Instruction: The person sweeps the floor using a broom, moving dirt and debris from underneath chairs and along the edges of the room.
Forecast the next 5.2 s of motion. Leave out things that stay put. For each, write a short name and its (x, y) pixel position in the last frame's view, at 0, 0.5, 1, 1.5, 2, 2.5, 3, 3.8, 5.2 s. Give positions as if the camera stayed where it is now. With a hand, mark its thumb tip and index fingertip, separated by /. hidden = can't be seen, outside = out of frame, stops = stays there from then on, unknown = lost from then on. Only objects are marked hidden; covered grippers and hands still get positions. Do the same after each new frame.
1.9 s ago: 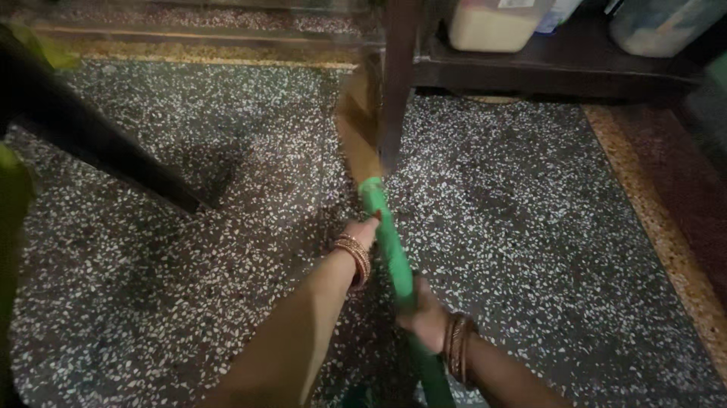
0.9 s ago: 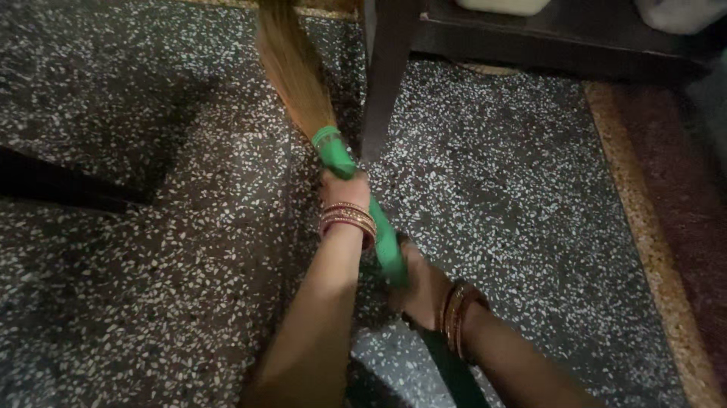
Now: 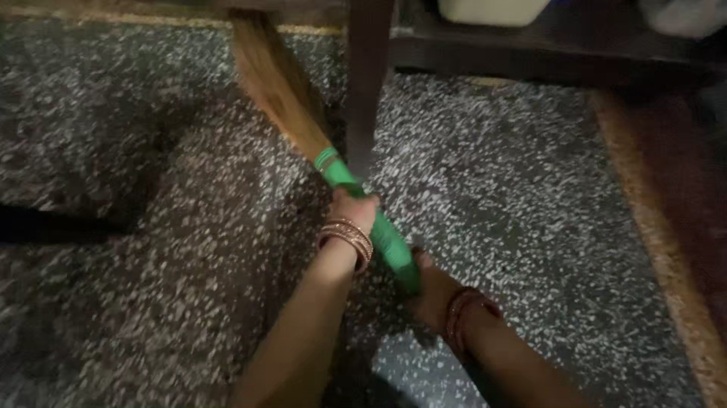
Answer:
grass broom with green handle: (340, 179) (339, 188) (242, 190) (325, 161) (227, 197) (231, 225) (236, 162) (253, 243) outside
left hand: (375, 200)/(344, 190) (349, 222)/(330, 204) (279, 236)/(253, 209) (266, 269)/(240, 241) (264, 265)/(233, 241) (276, 328)/(245, 300) (274, 404)/(217, 392) outside outside
right hand: (408, 291)/(410, 249) (380, 313)/(391, 280) (322, 306)/(323, 264) (347, 272)/(357, 253) (343, 294)/(329, 271) (324, 310)/(313, 283) (246, 261)/(245, 251) (250, 313)/(265, 304) outside/(237, 389)

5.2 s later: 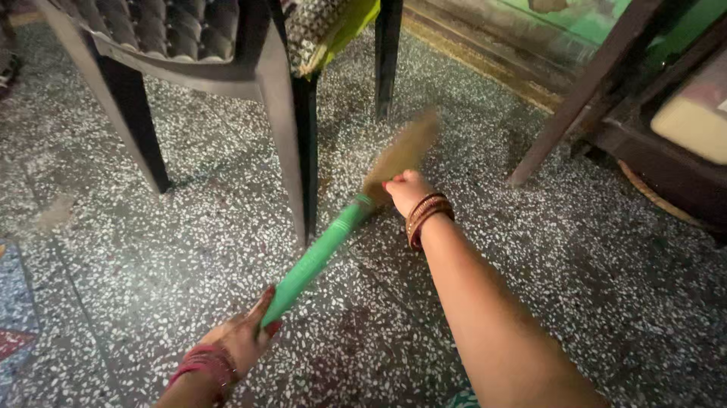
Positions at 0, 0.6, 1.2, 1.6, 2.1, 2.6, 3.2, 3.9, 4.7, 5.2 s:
grass broom with green handle: (352, 215) (335, 236) (297, 314) (302, 311) (240, 322) (86, 381) (41, 328) (213, 272) (288, 258) (305, 314)
left hand: (278, 324)/(271, 285) (255, 342)/(247, 308) outside (185, 399)/(182, 375) (107, 386)/(106, 370) outside outside (270, 346)/(271, 338) (165, 301)/(173, 310) (164, 317)/(168, 314)
right hand: (385, 185)/(392, 186) (359, 205)/(365, 205) (341, 282)/(352, 269) (345, 322)/(347, 286) (300, 326)/(305, 303) (273, 350)/(275, 323) (212, 299)/(218, 276) (210, 317)/(231, 310) (357, 301)/(357, 275) (395, 332)/(377, 302)

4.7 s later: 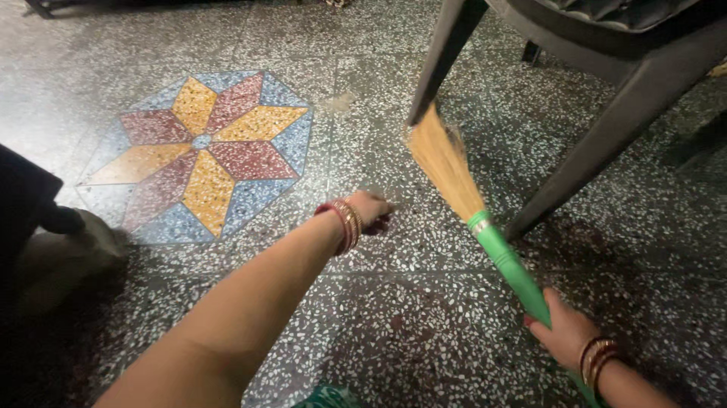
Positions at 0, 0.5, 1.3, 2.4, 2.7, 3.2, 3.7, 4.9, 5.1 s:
grass broom with green handle: (488, 238) (464, 293) (461, 211) (419, 213) (491, 302) (534, 291) outside (613, 229) (592, 245)
left hand: (393, 207)/(391, 217) (381, 218)/(381, 217) (369, 220)/(370, 218) (345, 197)/(349, 199) (359, 198)/(361, 200) (425, 217)/(428, 218) (522, 242)/(525, 241) (595, 370)/(574, 327) (514, 358)/(501, 302)
right hand: (532, 322)/(545, 299) (547, 379)/(543, 338) (512, 277)/(525, 258) (491, 272)/(503, 258) (601, 343)/(592, 321) (657, 355)/(657, 336) (723, 387)/outside (566, 276)/(576, 285) (526, 270)/(527, 281)

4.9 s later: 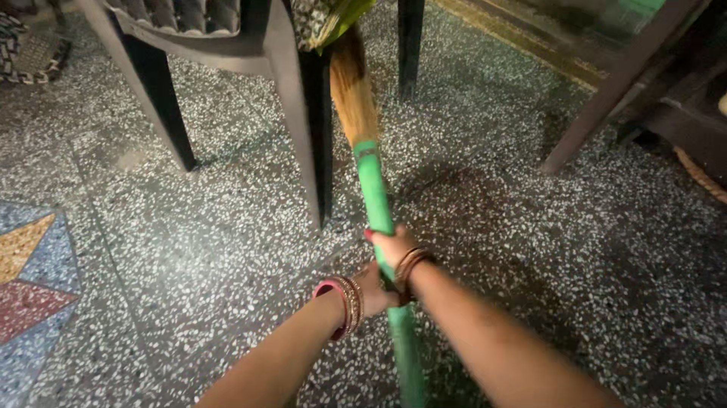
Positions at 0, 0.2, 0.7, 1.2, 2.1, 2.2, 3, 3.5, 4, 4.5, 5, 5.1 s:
grass broom with green handle: (371, 181) (368, 202) (358, 283) (380, 216) (440, 180) (449, 185) (552, 132) (513, 90) (462, 84) (446, 107) (406, 138) (400, 143)
left hand: (406, 300)/(389, 272) (358, 332)/(335, 289) (245, 377)/(255, 347) (260, 303)/(260, 277) (323, 288)/(309, 278) (334, 278)/(321, 267) (417, 177)/(408, 171) (424, 175)/(414, 172) (450, 184)/(440, 180) (433, 208)/(425, 200) (373, 210)/(342, 213) (362, 219)/(327, 220)
right hand: (368, 235)/(384, 235) (339, 250)/(349, 256) (283, 320)/(282, 320) (332, 239)/(329, 242) (400, 202)/(393, 211) (377, 216)/(376, 222) (486, 165)/(511, 171) (496, 149)/(514, 133) (482, 177)/(485, 159) (455, 185)/(458, 179) (370, 216)/(361, 216) (362, 217)/(354, 223)

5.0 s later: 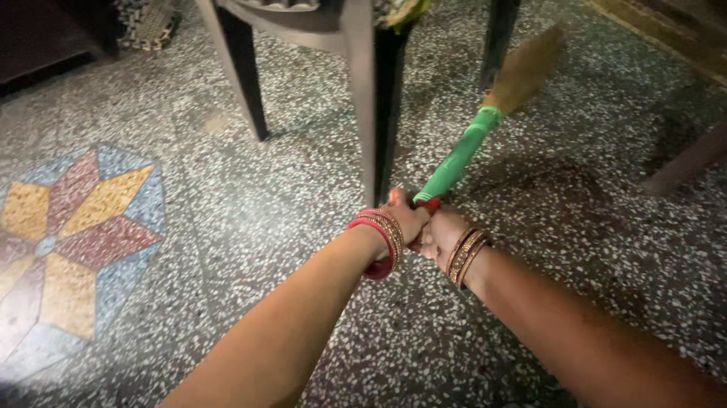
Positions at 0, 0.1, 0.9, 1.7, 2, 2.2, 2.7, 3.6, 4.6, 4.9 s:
grass broom with green handle: (477, 133) (469, 137) (390, 218) (443, 178) (445, 164) (431, 185) (396, 184) (285, 246) (274, 256) (274, 256)
dark plastic chair: (335, 40) (335, 40) (335, 40) (335, 40) (335, 40) (335, 40) (335, 40) (335, 40) (342, 21) (371, 19)
left hand: (427, 206)/(395, 203) (414, 213)/(379, 208) (367, 327)/(336, 336) (434, 282)/(419, 294) (421, 264)/(409, 276) (425, 251)/(407, 266) (388, 231)/(377, 246) (159, 273)/(150, 262) (255, 227)/(251, 219) (280, 226)/(274, 214)
right hand: (424, 211)/(415, 209) (415, 210)/(406, 216) (369, 262)/(361, 269) (437, 210)/(435, 215) (438, 216)/(436, 214) (418, 228)/(424, 229) (372, 249)/(366, 247) (389, 282)/(389, 283) (372, 135)/(367, 122) (382, 132)/(388, 125)

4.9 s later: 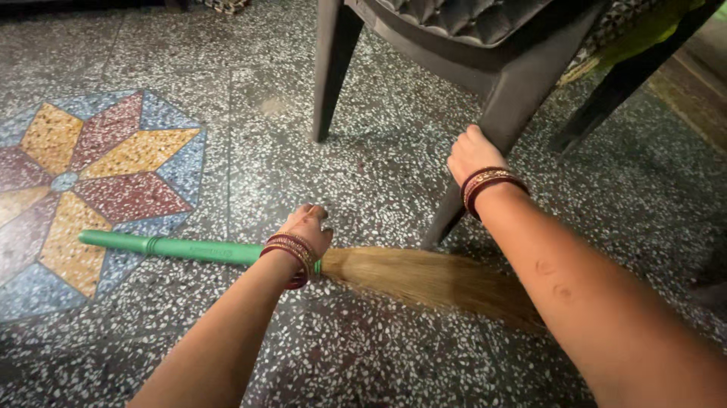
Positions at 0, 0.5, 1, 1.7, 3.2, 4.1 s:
grass broom with green handle: (316, 264) (316, 264) (316, 264) (316, 264) (314, 270) (302, 304)
dark plastic chair: (500, 57) (614, 101) outside outside (706, 145) (706, 145)
left hand: (329, 231)/(323, 216) (410, 231)/(402, 204) (445, 250)/(437, 223) (495, 240)/(489, 217) (312, 280)/(314, 255) (286, 318)/(292, 285)
right hand: (459, 165)/(464, 160) (589, 216)/(596, 209) (684, 254)/(691, 246) (725, 221)/(722, 212) (437, 289)/(432, 273) (501, 284)/(505, 255)

